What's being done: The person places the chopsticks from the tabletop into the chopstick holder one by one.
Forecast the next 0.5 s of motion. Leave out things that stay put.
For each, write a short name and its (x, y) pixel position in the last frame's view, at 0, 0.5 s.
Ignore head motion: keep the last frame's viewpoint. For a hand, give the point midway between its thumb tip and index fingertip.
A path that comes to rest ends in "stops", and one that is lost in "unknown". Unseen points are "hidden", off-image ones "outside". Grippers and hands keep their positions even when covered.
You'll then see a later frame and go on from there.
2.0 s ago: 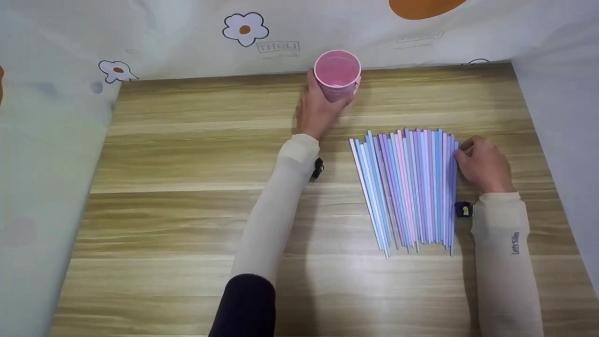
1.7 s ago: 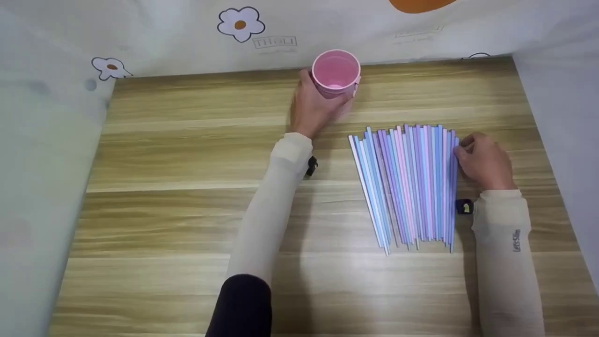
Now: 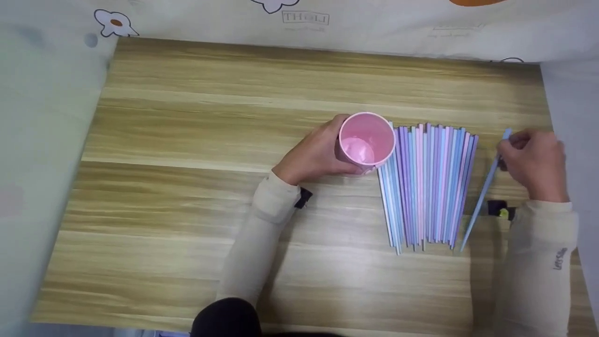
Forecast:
blue chopstick: (485, 190) (486, 135)
right hand: (502, 147) (519, 84)

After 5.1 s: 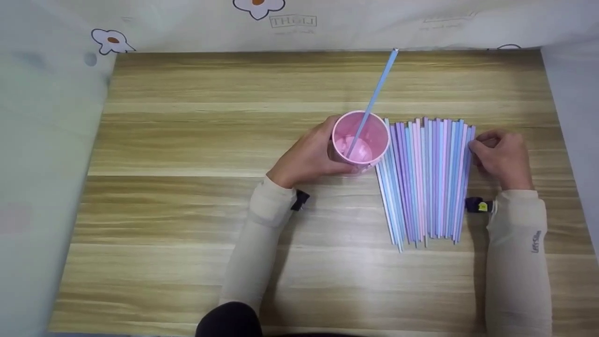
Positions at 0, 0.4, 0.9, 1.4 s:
purple chopstick: (465, 185) (467, 185) (467, 187) (473, 171)
right hand: (469, 144) (471, 147) (472, 150) (489, 133)

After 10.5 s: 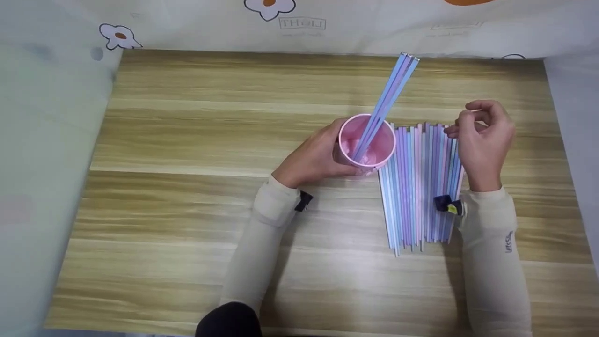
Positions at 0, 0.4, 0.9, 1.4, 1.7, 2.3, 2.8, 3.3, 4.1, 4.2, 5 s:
pink chopstick: (459, 186) (459, 186) (459, 186) (459, 186) (458, 190) (464, 188) (468, 159) (480, 104) (410, 99) (403, 102) (390, 111)
right hand: (464, 112) (482, 118) (469, 138) (463, 149) (462, 153) (469, 150) (490, 118) (520, 62) (429, 63) (419, 69) (419, 87)

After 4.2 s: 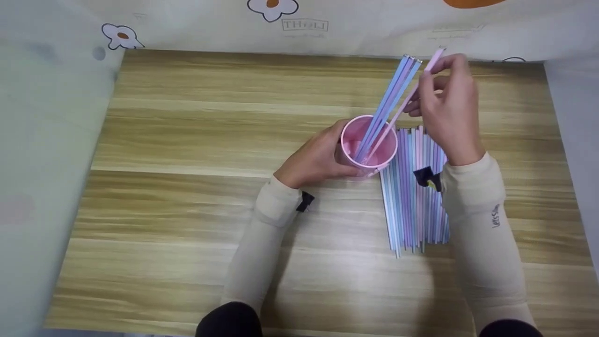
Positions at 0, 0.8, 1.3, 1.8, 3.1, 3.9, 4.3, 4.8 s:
pink chopstick: (404, 104) (391, 113) stops
blue chopstick: (455, 185) (455, 185) (455, 185) (455, 185) (458, 186) (467, 185) (462, 182) (453, 167)
right hand: (421, 71) (420, 88) (458, 110) (474, 126) (460, 154) (471, 153) (468, 149) (457, 130)

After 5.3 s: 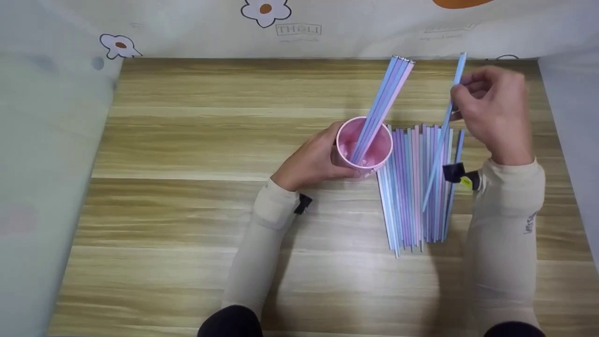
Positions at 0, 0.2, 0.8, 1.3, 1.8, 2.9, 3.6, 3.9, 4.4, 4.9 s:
blue chopstick: (444, 133) (445, 109) (422, 81) (401, 100) (387, 113) stops
right hand: (453, 90) (462, 66) (440, 44) (411, 74) (395, 94) (459, 120) (454, 149) (453, 151) stops

